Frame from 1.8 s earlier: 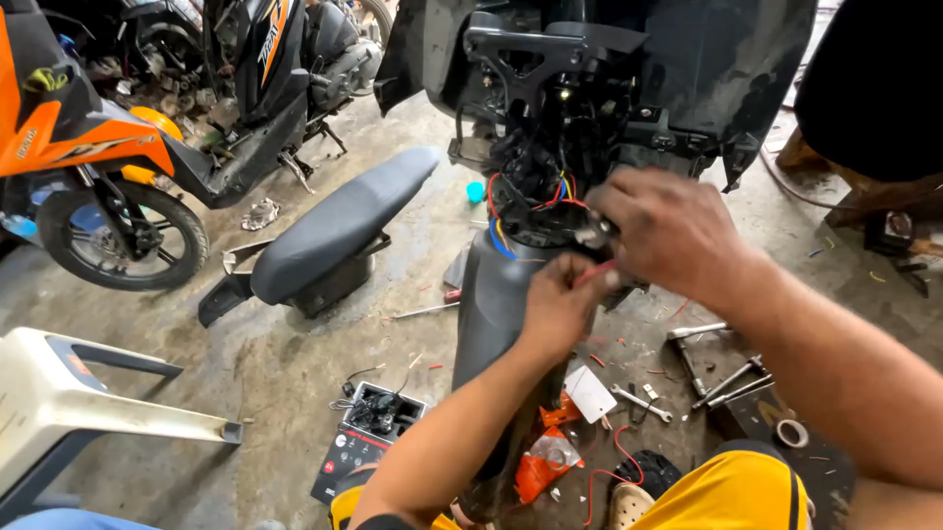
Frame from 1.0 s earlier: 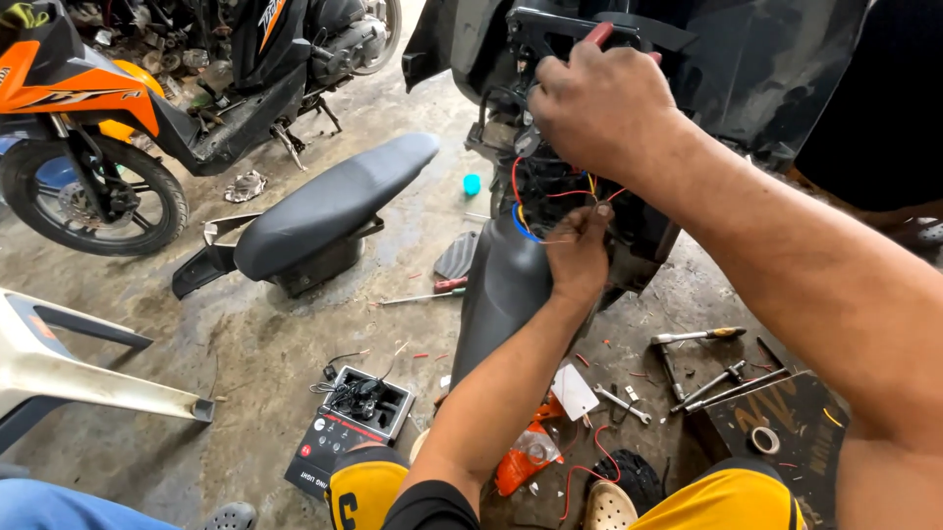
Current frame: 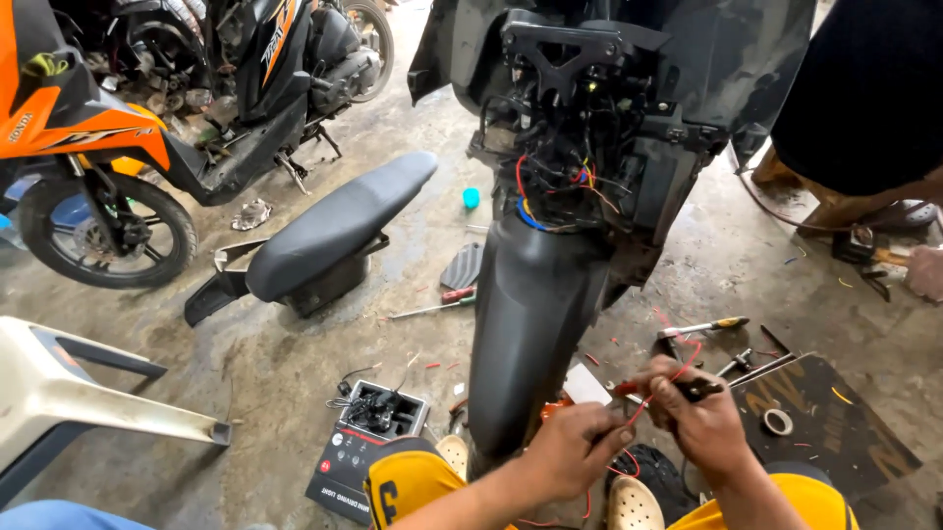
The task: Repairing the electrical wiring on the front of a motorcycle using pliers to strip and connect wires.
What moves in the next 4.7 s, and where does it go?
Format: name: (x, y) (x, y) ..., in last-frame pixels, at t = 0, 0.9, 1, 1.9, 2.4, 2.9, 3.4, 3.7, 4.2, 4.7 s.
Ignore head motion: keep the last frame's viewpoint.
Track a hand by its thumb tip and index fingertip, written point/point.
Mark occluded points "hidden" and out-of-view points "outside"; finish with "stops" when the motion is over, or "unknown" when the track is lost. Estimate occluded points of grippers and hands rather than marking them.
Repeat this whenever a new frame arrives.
red and black pliers: (666, 384) (598, 337) (597, 304) (573, 216) (581, 206) (645, 334) (693, 415) (705, 408) (640, 375) (625, 357)
long red wire: (648, 397) (590, 336) (585, 305) (562, 207) (558, 269) (611, 383) (655, 403) (681, 398) (635, 363) (630, 349)
yellow wire with stripped end: (530, 215) (530, 215) (530, 215) (533, 198) (534, 190) (532, 207) stops
blue wire with stripped end: (528, 221) (528, 221) (528, 221) (539, 196) (509, 166) (528, 210) stops
left hand: (630, 433)/(623, 437) (562, 342)/(568, 323) (563, 324)/(569, 311) (529, 201)/(538, 189) (516, 176)/(515, 177) (599, 339)/(581, 317) (663, 393)/(656, 378) (672, 399)/(669, 396) (612, 360)/(613, 362) (618, 343)/(621, 344)
right hand: (653, 382)/(637, 381) (565, 332)/(571, 325) (563, 305)/(571, 298) (536, 210)/(542, 199) (550, 202)/(547, 197) (605, 321)/(600, 312) (655, 392)/(657, 374) (669, 387)/(669, 374) (628, 374)/(627, 360) (623, 366)/(624, 357)

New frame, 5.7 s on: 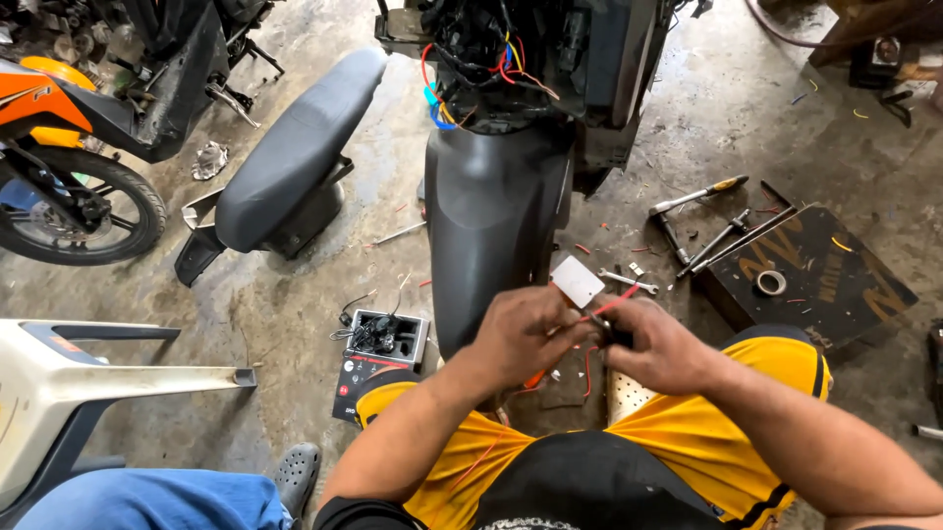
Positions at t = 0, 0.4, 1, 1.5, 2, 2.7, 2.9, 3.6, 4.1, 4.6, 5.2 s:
red and black pliers: (613, 333) (637, 344) (662, 357) stops
long red wire: (595, 314) (592, 389) (581, 322) (579, 424) (582, 476) (665, 471) (691, 437) (729, 391) (645, 285) (572, 253) (478, 170)
left hand: (588, 325)/(564, 328) (537, 351)/(516, 362) (580, 319)/(563, 331) (566, 436)/(563, 425) (578, 474)/(536, 486) (669, 469)/(640, 461) (630, 502)/(683, 393) (726, 374)/(680, 379) (642, 290)/(616, 319) (575, 283)/(569, 273) (426, 137)/(448, 116)
right hand: (602, 355)/(594, 343) (730, 290)/(747, 276) (647, 322)/(614, 305) (626, 408)/(619, 396) (636, 455)/(638, 459) (699, 426)/(700, 416) (778, 469)/(742, 425) (838, 407)/(784, 404) outside/(937, 214) (591, 247)/(582, 243) (453, 133)/(454, 122)

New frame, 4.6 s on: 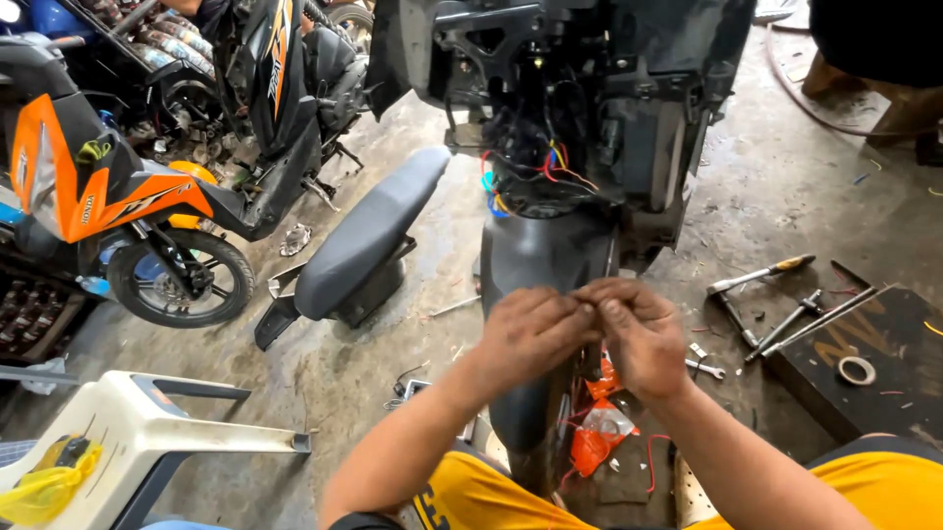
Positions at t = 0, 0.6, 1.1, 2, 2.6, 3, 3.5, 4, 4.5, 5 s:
long red wire: (586, 305) (510, 239) (519, 221) (564, 203) (559, 245) (570, 350) (556, 264) (552, 407) (573, 380) (576, 374)
yellow wire with stripped end: (501, 205) hidden hidden hidden (523, 211) (516, 206) (529, 213) (529, 214) (532, 212) (538, 215)
blue wire with stripped end: (494, 209) (484, 191) (500, 189) (533, 155) (465, 143) (429, 146) stops
left hand: (584, 326)/(582, 320) (468, 214)/(485, 199) (437, 206)/(438, 200) (513, 223)/(519, 198) (508, 211)/(517, 200) (501, 209)/(509, 203) (515, 216)/(524, 207) (519, 212)/(526, 201) stops
right hand: (605, 302)/(598, 298) (491, 211)/(492, 203) (491, 195)/(503, 207) (543, 191)/(541, 191) (523, 207)/(527, 207) (585, 259)/(584, 245) (543, 218)/(545, 205) (533, 212)/(532, 208) (542, 208)/(537, 210) (548, 209)/(544, 213)

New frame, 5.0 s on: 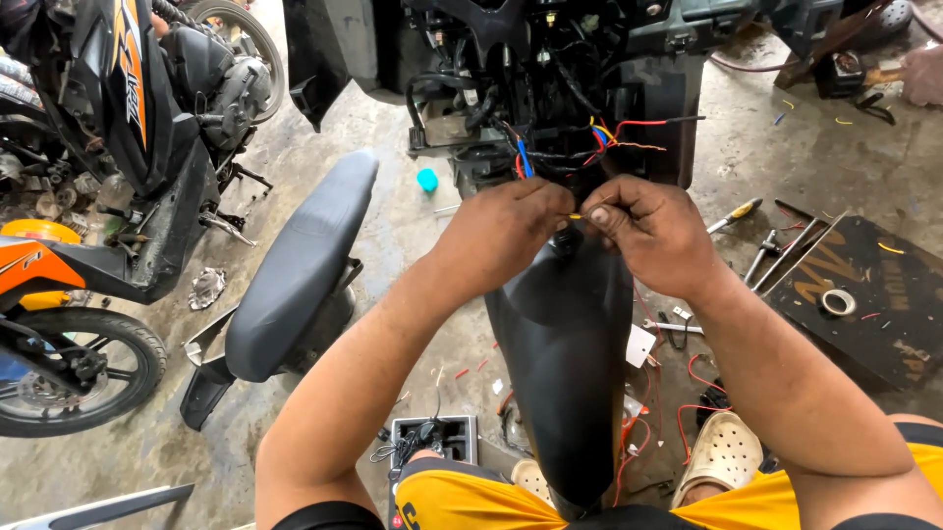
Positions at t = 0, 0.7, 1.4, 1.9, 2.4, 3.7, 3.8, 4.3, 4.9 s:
long red wire: (685, 405) (629, 298) (604, 225) (595, 209) (629, 286) (629, 300) (625, 283) (604, 215) (635, 233)
right hand: (593, 208)/(588, 214) (589, 213)/(585, 227) (587, 225)/(583, 214) (595, 216)/(599, 222) (590, 235)/(590, 234) (591, 226)/(591, 219) (594, 219)/(594, 224) (592, 211)/(593, 209) (592, 217)/(592, 224)

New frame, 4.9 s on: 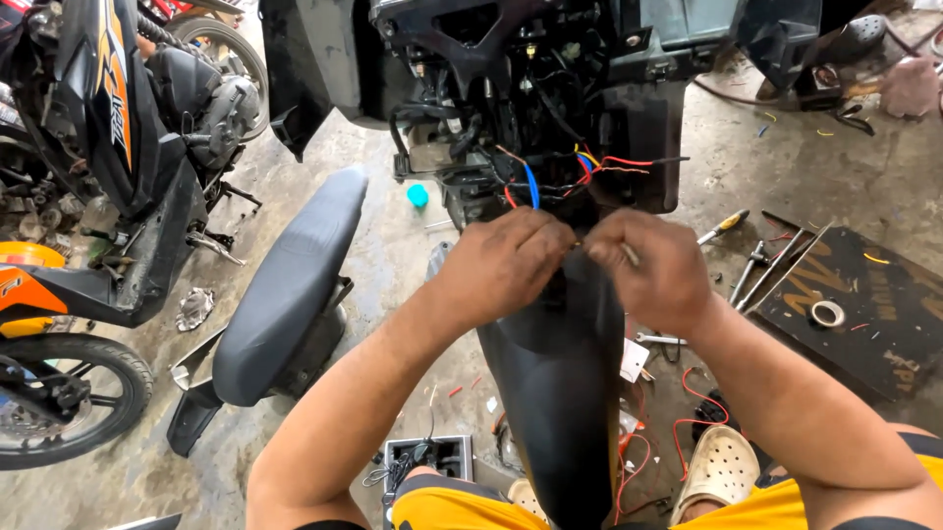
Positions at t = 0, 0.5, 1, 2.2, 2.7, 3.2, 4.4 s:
long red wire: (626, 258) (597, 244) (595, 249) (617, 293) (597, 241) (631, 293) (654, 355)
left hand: (567, 246)/(567, 236) (571, 242)/(572, 230) (567, 248)/(568, 235) (571, 247)/(574, 236) (570, 245)/(569, 233) (571, 252)/(569, 243) (594, 317)/(589, 231)
right hand: (582, 241)/(583, 248) (590, 238)/(592, 233) (575, 251)/(581, 246) (594, 256)/(588, 266) (591, 229)/(592, 227) (589, 250)/(593, 271) (582, 257)/(583, 250)

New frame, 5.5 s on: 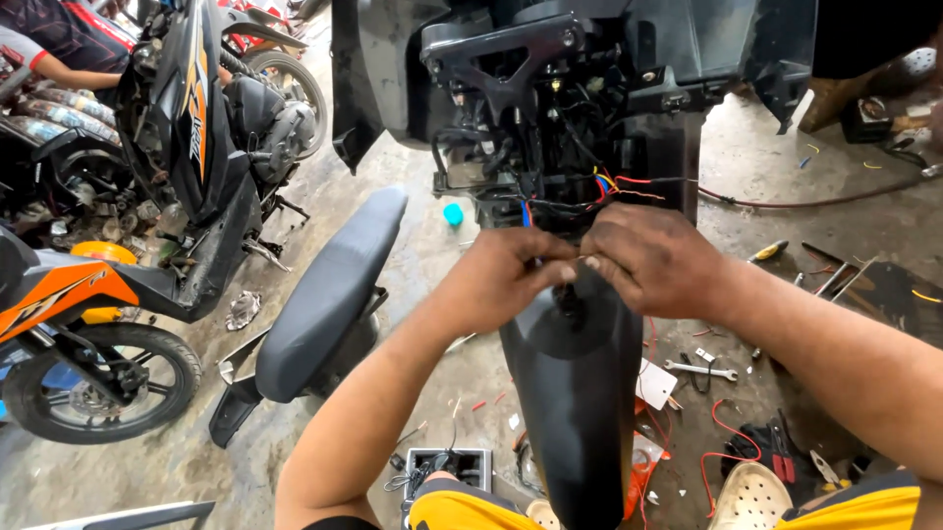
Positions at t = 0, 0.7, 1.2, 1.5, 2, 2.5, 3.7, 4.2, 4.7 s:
long red wire: (648, 339) (653, 324) (650, 332) (638, 337) (645, 338) (644, 337) (635, 347) (647, 329) (632, 351)
left hand: (569, 266)/(576, 256) (570, 257)/(578, 251) (566, 248)/(552, 246) (574, 248)/(576, 241) (575, 266)/(577, 251) (574, 261)/(573, 251) (571, 245)/(565, 237) (573, 260)/(582, 250) (574, 254)/(576, 242)

